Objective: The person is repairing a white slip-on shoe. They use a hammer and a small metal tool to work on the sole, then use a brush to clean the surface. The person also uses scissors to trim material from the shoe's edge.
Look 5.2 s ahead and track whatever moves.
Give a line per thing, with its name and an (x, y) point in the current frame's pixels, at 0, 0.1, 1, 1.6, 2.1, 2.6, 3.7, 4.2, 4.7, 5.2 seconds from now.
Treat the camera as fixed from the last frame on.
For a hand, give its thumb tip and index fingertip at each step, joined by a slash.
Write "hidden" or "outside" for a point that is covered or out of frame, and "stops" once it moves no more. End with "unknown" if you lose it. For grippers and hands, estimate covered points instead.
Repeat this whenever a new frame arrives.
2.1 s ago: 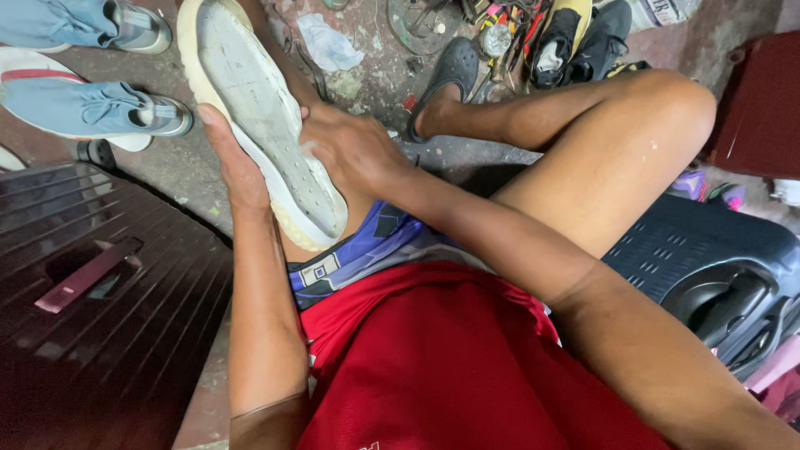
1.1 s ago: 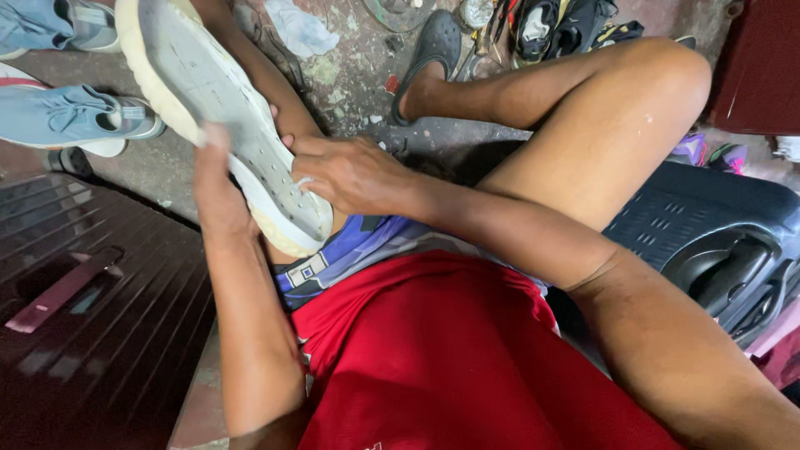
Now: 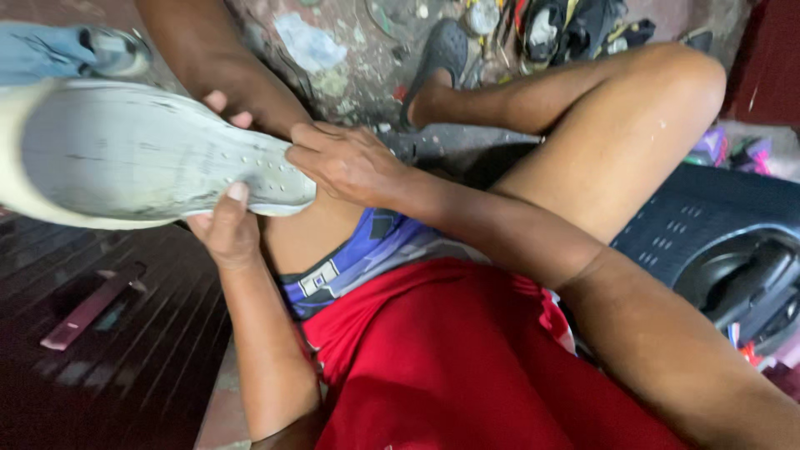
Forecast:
white shoe sole: (144, 156) (146, 148) (228, 297) (220, 286) (202, 280) (247, 141) (384, 142) stops
small grey-white cloth wad: hidden hidden (299, 207) (245, 311) (266, 265) (522, 31) (582, 61) (466, 66) (506, 59) hidden
left hand: (238, 180)/(185, 108) (247, 196)/(206, 127) (185, 240)/(216, 223) (231, 258)/(200, 212) (274, 265)/(179, 210) (330, 218)/(317, 158) (421, 62)/(429, 57) (434, 59)/(439, 50) (505, 66)/(479, 45) outside
right hand: (301, 166)/(298, 157) (307, 175)/(299, 165) (303, 212)/(297, 197) (258, 301)/(250, 290) (283, 256)/(266, 248) (529, 39)/(538, 51) (562, 75)/(587, 44) (475, 76)/(483, 46) (530, 42)/(511, 43) outside

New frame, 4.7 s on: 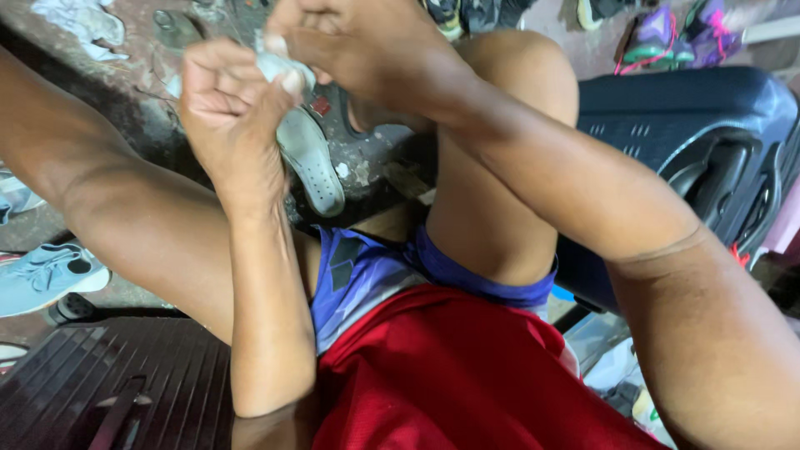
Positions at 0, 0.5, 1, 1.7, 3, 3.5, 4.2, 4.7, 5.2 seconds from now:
white shoe sole: (309, 159) (309, 159) (309, 159) (309, 159) (309, 159) (309, 159) (309, 159) (312, 156) (309, 124)
small grey-white cloth wad: (282, 66) hidden hidden (317, 64) (291, 61) (281, 38) (317, 38) (343, 38) outside
small clear glass bottle: (176, 29) (176, 29) (176, 29) (213, 61) (305, 94) (267, 57) (211, 27) (199, 27) (199, 27)
left hand: (289, 72)/(249, 66) (174, 29)/(118, 17) (176, 58)/(157, 57) (235, 45)/(195, 32) (318, 86)/(300, 88) (283, 57)/(248, 43) (238, 46)/(185, 16) (317, 153)/(291, 162) (300, 118)/(286, 124)
right hand: (288, 43)/(279, 49) outside (317, 57)/(313, 60) (320, 59)/(318, 63) (289, 57)/(286, 62) (282, 36)/(276, 39) (329, 61)/(316, 55) (347, 37)/(344, 37) outside

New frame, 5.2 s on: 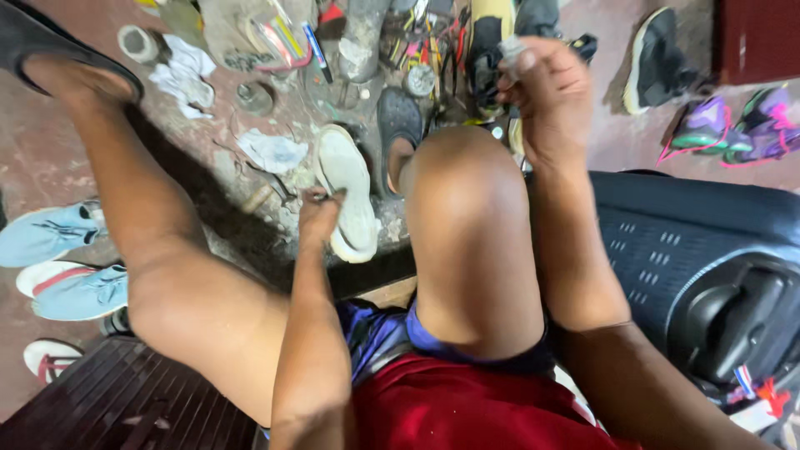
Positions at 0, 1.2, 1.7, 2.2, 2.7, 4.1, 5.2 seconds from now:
white shoe sole: (346, 193) (193, 291) (214, 269) (169, 294) (212, 268) (227, 257) (219, 267)
small grey-white cloth wad: (511, 54) hidden hidden hidden (207, 278) hidden hidden
left hand: (338, 192)/(324, 193) (135, 267)/(200, 181) (156, 251)/(221, 178) (126, 265)/(199, 190) (152, 246)/(226, 183) (174, 236)/(235, 184) (164, 243)/(226, 186)
right hand: (521, 56)/(512, 51) (265, 309)/(240, 308) (237, 308)/(217, 311) (237, 309)/(214, 311) (251, 286)/(225, 280) (219, 282)/(205, 278) (228, 293)/(230, 286)

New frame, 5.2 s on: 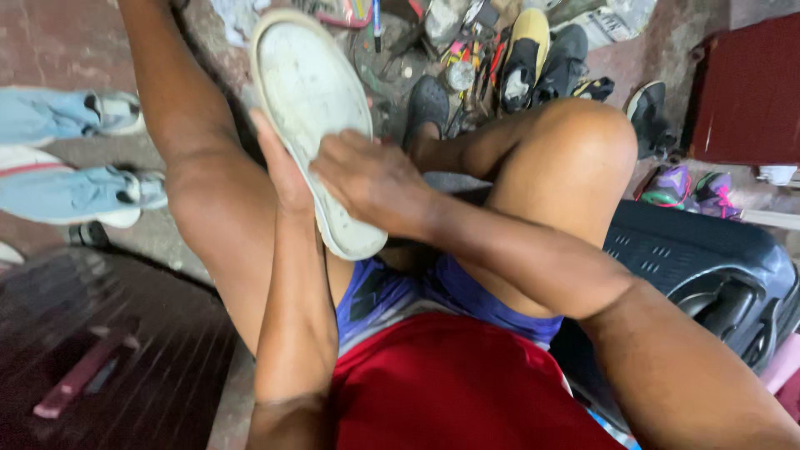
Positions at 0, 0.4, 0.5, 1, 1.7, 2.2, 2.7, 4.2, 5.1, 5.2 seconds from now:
white shoe sole: (319, 131) (324, 131) (314, 143) (322, 122) (295, 119) (274, 109) (285, 108) (235, 62) (262, 95) (258, 90)
small grey-white cloth wad: hidden (305, 133) (301, 172) (312, 164) hidden hidden hidden (343, 127) hidden hidden
left hand: (250, 112)/(319, 77) (255, 116)/(309, 83) (244, 118)/(308, 78) (252, 106)/(336, 80) (227, 100)/(316, 65) (206, 101)/(296, 57) (213, 98)/(304, 58) (208, 105)/(235, 50) (244, 121)/(279, 89) (244, 120)/(286, 93)
right hand: (311, 166)/(315, 160) (314, 162)/(313, 154) (312, 172)/(309, 165) (314, 175)/(312, 167) (326, 195)/(328, 188) (333, 205)/(318, 195) (327, 198)/(324, 190) (340, 148)/(342, 130) (332, 150)/(325, 138) (331, 149)/(321, 135)

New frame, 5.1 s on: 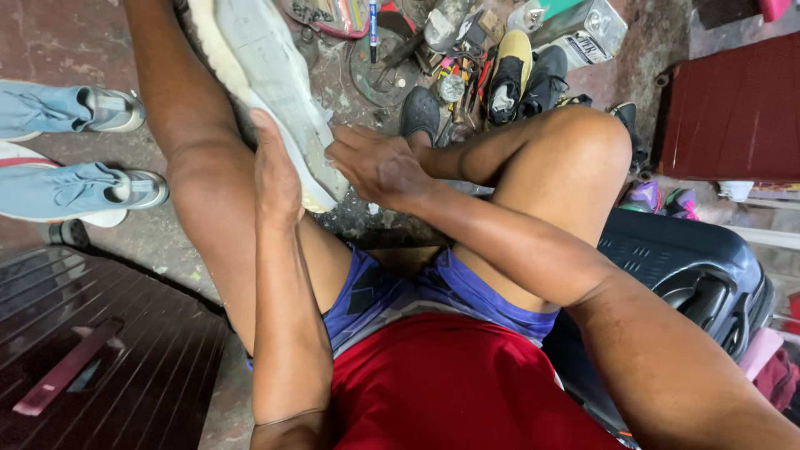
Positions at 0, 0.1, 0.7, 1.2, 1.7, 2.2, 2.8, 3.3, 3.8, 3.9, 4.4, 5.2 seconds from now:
white shoe sole: (269, 94) (266, 88) (263, 92) (275, 90) (225, 72) (185, 141) (194, 96) (225, 87) (233, 76) (223, 75) (285, 108) (314, 161)
small grey-white cloth wad: hidden hidden hidden hidden (345, 164) (331, 173) hidden hidden hidden hidden (311, 93) (348, 137)
left hand: (252, 116)/(285, 90) (251, 116)/(291, 94) (244, 122)/(281, 97) (256, 115)/(295, 94) (244, 159)/(271, 97) (230, 220)/(260, 103) (188, 157)/(270, 90) (208, 132)/(309, 93) (221, 130)/(310, 94) (225, 142)/(287, 91) (274, 152)/(310, 110) (243, 82)/(283, 34)
right hand: (335, 151)/(329, 138) (334, 149)/(326, 135) (333, 152)/(329, 142) (338, 170)/(338, 163) (337, 170)/(340, 164) (336, 178)/(334, 167) (355, 194)/(346, 184) (346, 208)/(340, 199) (326, 198)/(320, 185) (315, 191)/(309, 172) (331, 116)/(328, 96) (336, 145)/(335, 129)

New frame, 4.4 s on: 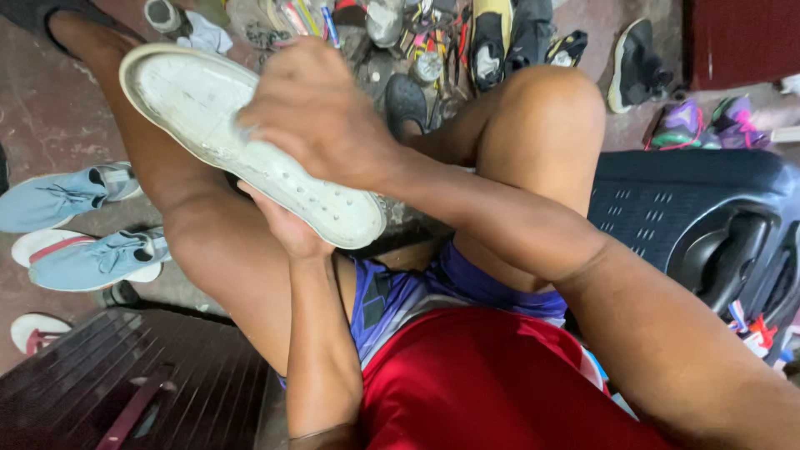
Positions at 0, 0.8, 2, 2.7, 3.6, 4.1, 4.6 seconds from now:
white shoe sole: (244, 140) (280, 187) (279, 219) (291, 222) (301, 202) (309, 204) (282, 195)
small grey-white cloth wad: (246, 129) (303, 157) (268, 162) (258, 116) (326, 159) (329, 194) hidden
left hand: (242, 185)/(271, 135) (188, 130)/(218, 72) (238, 136)/(275, 135) (240, 137)/(282, 120) (249, 143)/(289, 119) (246, 138)/(289, 114) (228, 134)/(287, 110)
right hand: (274, 145)/(263, 127) (292, 169)/(289, 153) (267, 166)/(260, 153) (270, 128)/(268, 111) (338, 165)/(335, 156) (329, 193)/(328, 186) (570, 13)/(575, 35)

